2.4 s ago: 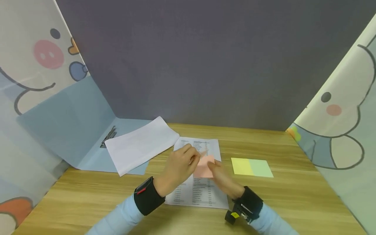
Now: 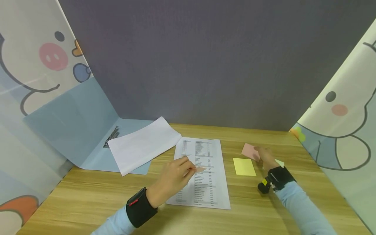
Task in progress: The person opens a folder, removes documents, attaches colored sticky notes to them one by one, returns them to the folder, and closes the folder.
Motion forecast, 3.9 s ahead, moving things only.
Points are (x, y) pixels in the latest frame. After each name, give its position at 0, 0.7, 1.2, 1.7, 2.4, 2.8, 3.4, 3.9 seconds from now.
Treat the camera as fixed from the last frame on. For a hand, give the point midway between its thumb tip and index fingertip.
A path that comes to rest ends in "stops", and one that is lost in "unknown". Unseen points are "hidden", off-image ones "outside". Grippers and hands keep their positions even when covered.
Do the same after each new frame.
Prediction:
pink sticky note: (200, 169) (204, 168) (199, 173) (202, 179) (198, 176) (199, 163) stops
left hand: (195, 174) (198, 175) (198, 185) (200, 185) (190, 169) (191, 157) (190, 160) (189, 160)
right hand: (263, 150) (226, 161) (209, 175) (210, 173) (210, 169) (208, 157) (207, 160) (206, 160)

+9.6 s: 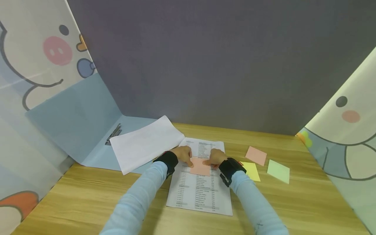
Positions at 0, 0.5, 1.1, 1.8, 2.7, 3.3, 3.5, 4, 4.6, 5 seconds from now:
white sheet with green and yellow notes: (147, 144) (147, 144) (147, 144) (147, 144) (147, 144) (147, 146) (147, 146) (147, 145) (148, 140) (161, 138)
left hand: (191, 165) (191, 167) (183, 195) unknown
right hand: (207, 165) (207, 167) (229, 175) (220, 185) stops

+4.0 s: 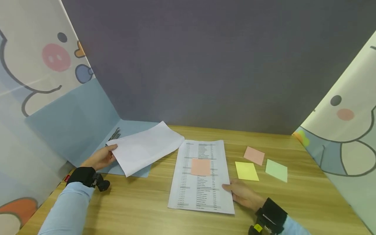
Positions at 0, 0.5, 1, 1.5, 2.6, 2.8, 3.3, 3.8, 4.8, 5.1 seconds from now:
white sheet with green and yellow notes: (146, 148) (148, 142) (160, 141) (192, 154) (203, 176) (204, 176) (203, 176) (203, 176) (202, 175) (202, 170)
left hand: (114, 147) (122, 139) (143, 146) (182, 172) (208, 207) (198, 207) (183, 205) (182, 205) (128, 166) (135, 168)
right hand: (222, 186) (221, 186) (221, 186) (221, 186) (225, 179) (223, 180) (222, 185) (220, 186) (221, 187) (222, 184)

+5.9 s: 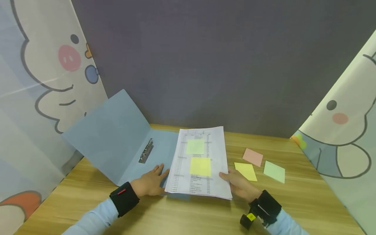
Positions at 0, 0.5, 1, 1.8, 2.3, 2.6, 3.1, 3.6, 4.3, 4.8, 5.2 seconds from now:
white sheet with green and yellow notes: (200, 163) (198, 156) (201, 154) (202, 165) (208, 169) (209, 170) (209, 170) (208, 171) (208, 170) (211, 172) (212, 174)
light blue folder with metal clip: (135, 153) (147, 164) (153, 166) (159, 168) (168, 169) (171, 169) (171, 172) stops
left hand: (167, 186) (185, 205) (188, 213) (182, 225) (191, 232) (185, 229) (152, 208) (157, 195) (173, 184) (177, 185) (181, 178)
right hand: (218, 174) (216, 168) (219, 166) (221, 172) (227, 178) (228, 180) (228, 180) (228, 180) (227, 180) (230, 182) (231, 184)

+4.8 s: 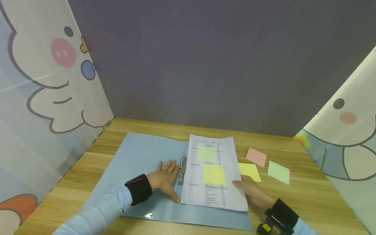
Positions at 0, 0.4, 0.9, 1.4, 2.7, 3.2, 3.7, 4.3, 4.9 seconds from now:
white sheet with green and yellow notes: (213, 172) (214, 175) (212, 177) (213, 177) (211, 176) (212, 178) stops
left hand: (178, 186) (183, 179) (182, 180) stops
right hand: (233, 183) (234, 186) (234, 189) (226, 173) (189, 180) (194, 182) (194, 183) (201, 180) (200, 181)

